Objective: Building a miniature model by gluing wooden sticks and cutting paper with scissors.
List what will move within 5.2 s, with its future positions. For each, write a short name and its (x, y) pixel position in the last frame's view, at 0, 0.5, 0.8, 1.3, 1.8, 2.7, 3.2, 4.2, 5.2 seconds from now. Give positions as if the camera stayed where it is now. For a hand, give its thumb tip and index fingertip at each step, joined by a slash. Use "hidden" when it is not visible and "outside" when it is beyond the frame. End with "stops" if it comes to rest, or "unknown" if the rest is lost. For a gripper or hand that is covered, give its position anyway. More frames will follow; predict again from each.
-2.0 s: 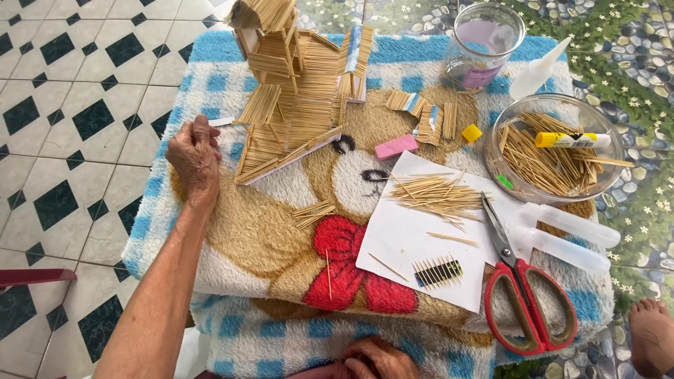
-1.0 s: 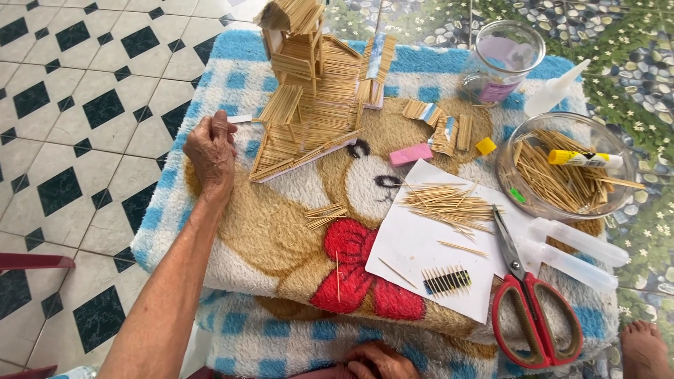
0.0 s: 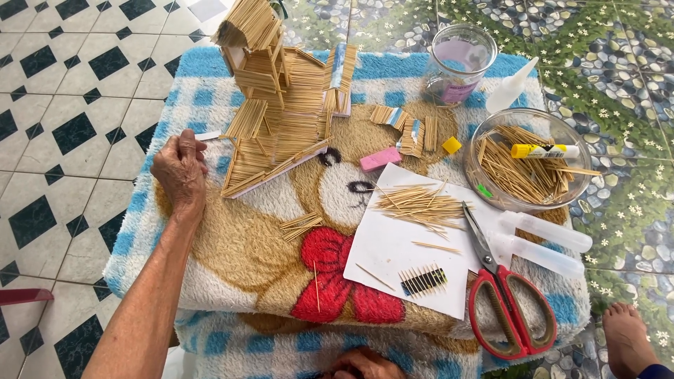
left hand: (188, 128)/(203, 149) (187, 128)/(202, 148) (187, 128)/(203, 149) (187, 128)/(203, 149) (187, 129)/(203, 149) (167, 122)/(185, 141) (130, 87)/(166, 93) (137, 90)/(174, 96) (142, 95)/(174, 97)

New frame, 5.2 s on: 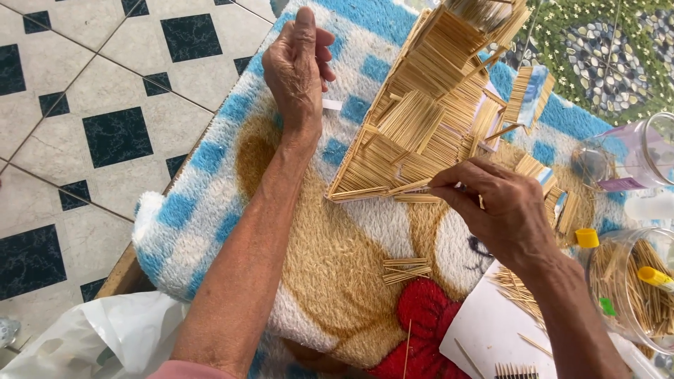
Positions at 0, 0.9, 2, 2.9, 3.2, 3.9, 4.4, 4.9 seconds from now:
left hand: (306, 27)/(330, 43) (305, 26)/(333, 44) (307, 26)/(332, 44) (307, 22)/(333, 44) (308, 24)/(334, 45) (321, 15)/(337, 41) stops
right hand: (439, 190)/(437, 186) (443, 190)/(440, 193) (395, 186)/(401, 181) (389, 188)/(388, 181) (392, 184)/(391, 181) (615, 208)/(615, 209) (564, 214)/(579, 179) (571, 216)/(587, 203)

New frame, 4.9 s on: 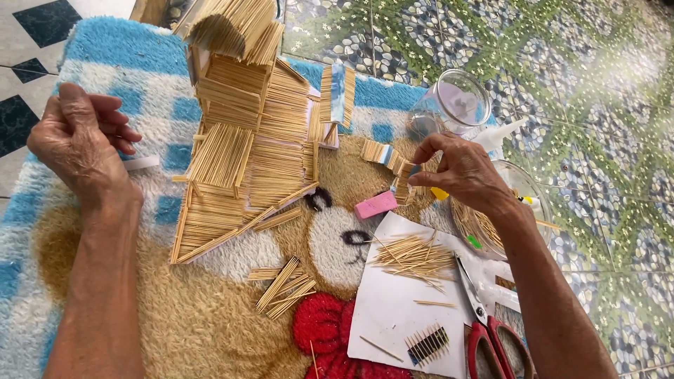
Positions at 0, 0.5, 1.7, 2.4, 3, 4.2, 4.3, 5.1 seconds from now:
red-handled scissors: (487, 328) (487, 328) (487, 328) (487, 328) (487, 328) (487, 328) (487, 328) (507, 350)
toothpick panel with blue-white paper strip: (406, 181) (514, 249) outside outside outside outside outside outside
left hand: (72, 88)/(117, 105) (31, 84)/(59, 106) outside outside unknown
right hand: (411, 183)/(417, 168) (545, 266)/(548, 255) outside outside outside outside outside outside

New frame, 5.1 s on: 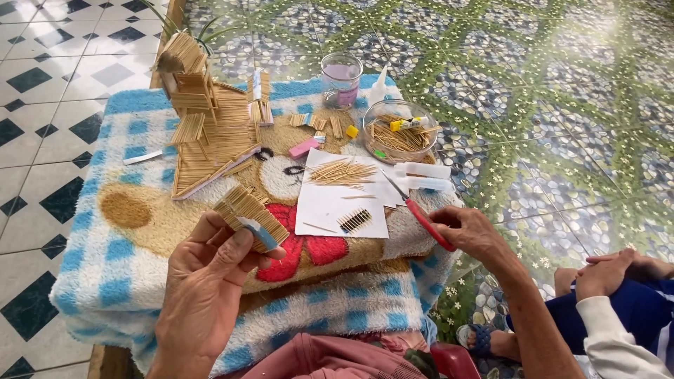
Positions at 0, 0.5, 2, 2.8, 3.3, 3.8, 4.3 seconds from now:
red-handled scissors: (419, 214) (407, 218) (340, 269) (399, 219) (405, 213) (421, 211) (411, 214)
toothpick panel with blue-white paper strip: (252, 219) (255, 221) (240, 216) (202, 204) (244, 210) (260, 215) (291, 229)
left hand: (244, 234)/(247, 223) (251, 234)/(252, 224) (245, 238)/(242, 217) (217, 225)/(208, 212) (251, 235)/(239, 223) (266, 240)/(255, 217) (298, 249)/(293, 228)
right hand: (434, 227)/(428, 221) (417, 243)/(408, 235) (347, 284)/(362, 261) (413, 240)/(413, 214) (417, 231)/(419, 205) (430, 226)/(436, 205) (389, 234)/(391, 229)

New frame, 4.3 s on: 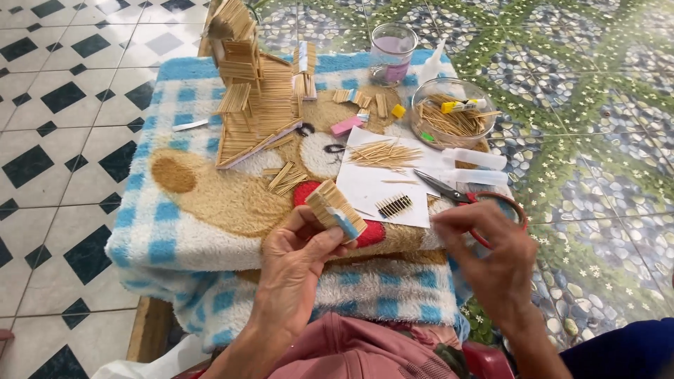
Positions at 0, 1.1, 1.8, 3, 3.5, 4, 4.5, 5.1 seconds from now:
toothpick panel with blue-white paper strip: (336, 211) (341, 216) (346, 215) (367, 226) (350, 222) stops
left hand: (342, 233)/(337, 210) (355, 239)/(343, 227) (357, 237)/(349, 224) (366, 246)/(366, 242) (358, 238)/(351, 239) (360, 241)/(354, 234) (364, 245)/(356, 240) (355, 238)/(347, 234)
right hand: (439, 226)/(442, 221) (363, 242)/(366, 237) (366, 243)/(368, 241) (376, 240)/(377, 245) (363, 244)/(369, 233) (372, 240)/(372, 237) (375, 242)/(379, 245) (373, 246)/(371, 234)

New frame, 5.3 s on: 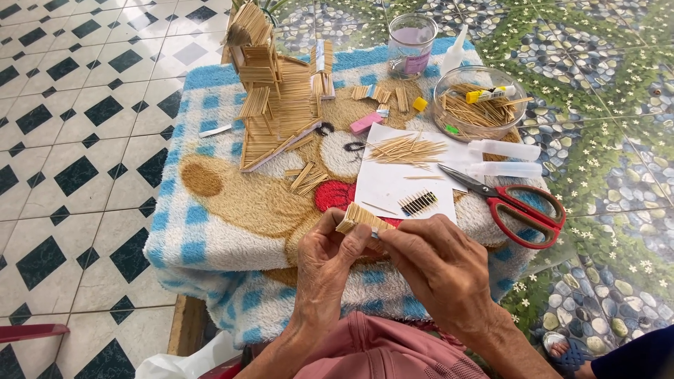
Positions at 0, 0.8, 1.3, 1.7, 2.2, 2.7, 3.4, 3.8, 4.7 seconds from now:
toothpick panel with blue-white paper strip: (361, 220) (369, 225) (378, 233) (370, 226) (363, 223) (366, 227) (365, 226) (368, 228) (366, 222)
left hand: (367, 227)/(362, 230) (374, 234)/(372, 232) (385, 243)/(382, 240) (374, 234)/(372, 237) (359, 226)/(358, 231) (368, 232)/(366, 236) (383, 242)/(369, 242) (385, 243)/(370, 243) (379, 242)/(368, 234)
right hand: (386, 242)/(385, 230) (391, 242)/(392, 223) (394, 243)/(394, 238) (389, 242)/(397, 238) (403, 236)/(408, 234) (383, 243)/(390, 226) (389, 240)/(390, 238) stops

